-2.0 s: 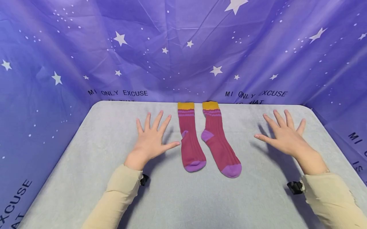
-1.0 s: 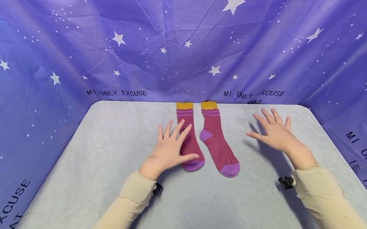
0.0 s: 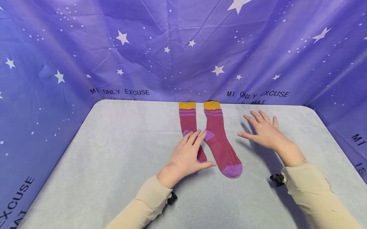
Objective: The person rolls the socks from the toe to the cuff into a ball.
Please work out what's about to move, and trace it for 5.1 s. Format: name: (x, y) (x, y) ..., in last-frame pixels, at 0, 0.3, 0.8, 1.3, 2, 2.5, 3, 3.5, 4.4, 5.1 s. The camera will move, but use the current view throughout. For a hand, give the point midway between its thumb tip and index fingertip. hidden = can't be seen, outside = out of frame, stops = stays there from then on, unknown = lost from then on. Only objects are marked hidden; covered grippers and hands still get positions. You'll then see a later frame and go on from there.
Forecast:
magenta sock with yellow cuff and purple toe: (219, 140) (219, 140) (219, 140) (219, 140) (218, 139) (217, 138) (218, 135) (218, 130) (196, 131) (191, 138)
left hand: (213, 148) (216, 150) (222, 151) (225, 159) (221, 162) (224, 167) (214, 147) (209, 132) (202, 159) (194, 168)
right hand: (244, 125) (241, 124) (235, 118) (228, 110) (219, 109) (217, 106) (220, 99) (223, 92) (199, 89) (196, 105)

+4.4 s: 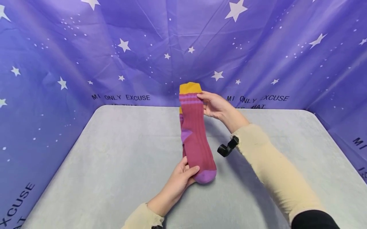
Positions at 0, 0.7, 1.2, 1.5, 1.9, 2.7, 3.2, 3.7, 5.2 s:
magenta sock with yellow cuff and purple toe: (196, 135) (191, 142) stops
left hand: (202, 163) (194, 172) (177, 139) (182, 135) (184, 136) (184, 156) (190, 170) (190, 172) (195, 177)
right hand: (198, 93) (196, 110) (196, 110) (196, 111) (202, 124) (208, 163) (206, 159) (207, 163) (208, 167)

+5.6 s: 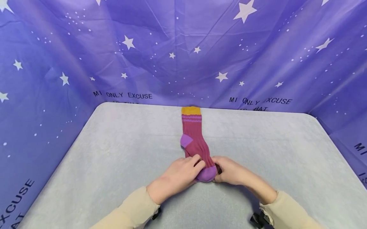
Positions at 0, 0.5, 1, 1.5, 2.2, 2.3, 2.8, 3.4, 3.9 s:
magenta sock with yellow cuff and purple toe: (195, 144) (195, 142) (196, 143) (196, 142) (198, 141) (198, 141) (198, 142) (204, 125) (202, 95)
magenta sock with yellow cuff and purple toe: hidden (198, 177) (203, 176) (207, 175) (206, 168) (206, 168) (208, 169) (204, 128) (201, 97)
left hand: (203, 173) (202, 162) (205, 176) (207, 168) (205, 167) (204, 165) (205, 171) (205, 104) (199, 62)
right hand: (213, 177) (211, 172) (217, 175) (216, 173) (217, 167) (216, 167) (212, 171) (222, 108) (219, 65)

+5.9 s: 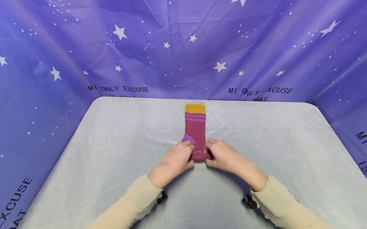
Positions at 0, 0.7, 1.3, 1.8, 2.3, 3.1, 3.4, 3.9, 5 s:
magenta sock with yellow cuff and purple toe: (196, 136) (197, 134) (197, 133) (197, 132) (196, 136) (197, 133) (197, 133) (196, 133) (197, 127)
magenta sock with yellow cuff and purple toe: (200, 157) (198, 150) (198, 149) (197, 147) (195, 149) (197, 146) (197, 145) (195, 146) (196, 135)
left hand: (194, 159) (191, 148) (196, 152) (193, 148) (190, 146) (194, 146) (193, 144) (192, 147) (191, 133)
right hand: (209, 158) (211, 147) (208, 148) (208, 149) (207, 149) (209, 144) (207, 147) (206, 150) (205, 135)

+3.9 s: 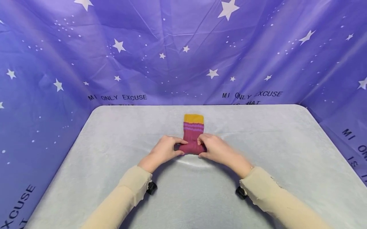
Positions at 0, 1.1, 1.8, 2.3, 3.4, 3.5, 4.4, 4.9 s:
magenta sock with yellow cuff and purple toe: (193, 136) (193, 130) (193, 128) (193, 125) (197, 131) (196, 131) (193, 136) (201, 136)
magenta sock with yellow cuff and purple toe: (192, 148) (193, 138) (193, 134) (193, 132) (197, 134) (196, 133) (193, 137) (201, 137)
left hand: (189, 149) (188, 136) (189, 130) (190, 135) (191, 132) (190, 132) (186, 135) (196, 137)
right hand: (202, 152) (201, 138) (204, 134) (201, 131) (206, 133) (207, 131) (202, 134) (205, 132)

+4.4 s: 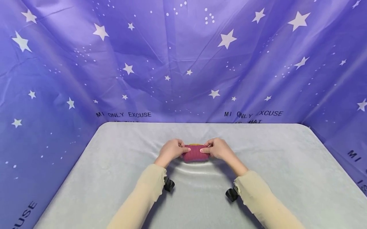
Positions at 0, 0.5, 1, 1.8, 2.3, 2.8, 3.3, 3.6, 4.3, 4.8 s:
magenta sock with yellow cuff and purple toe: (196, 151) (203, 152) (195, 141) (196, 152) (194, 152) (197, 160) (199, 159) (195, 157) stops
magenta sock with yellow cuff and purple toe: (196, 153) (203, 153) (195, 141) (194, 152) (193, 152) (197, 160) (199, 159) (195, 157) stops
left hand: (189, 151) (198, 153) (196, 144) (197, 147) (195, 147) (199, 156) (199, 155) (197, 154) (195, 150) (194, 144)
right hand: (205, 150) (207, 148) (208, 145) (207, 145) (210, 141) (205, 144) (209, 146) (207, 149) (200, 153) (205, 151)

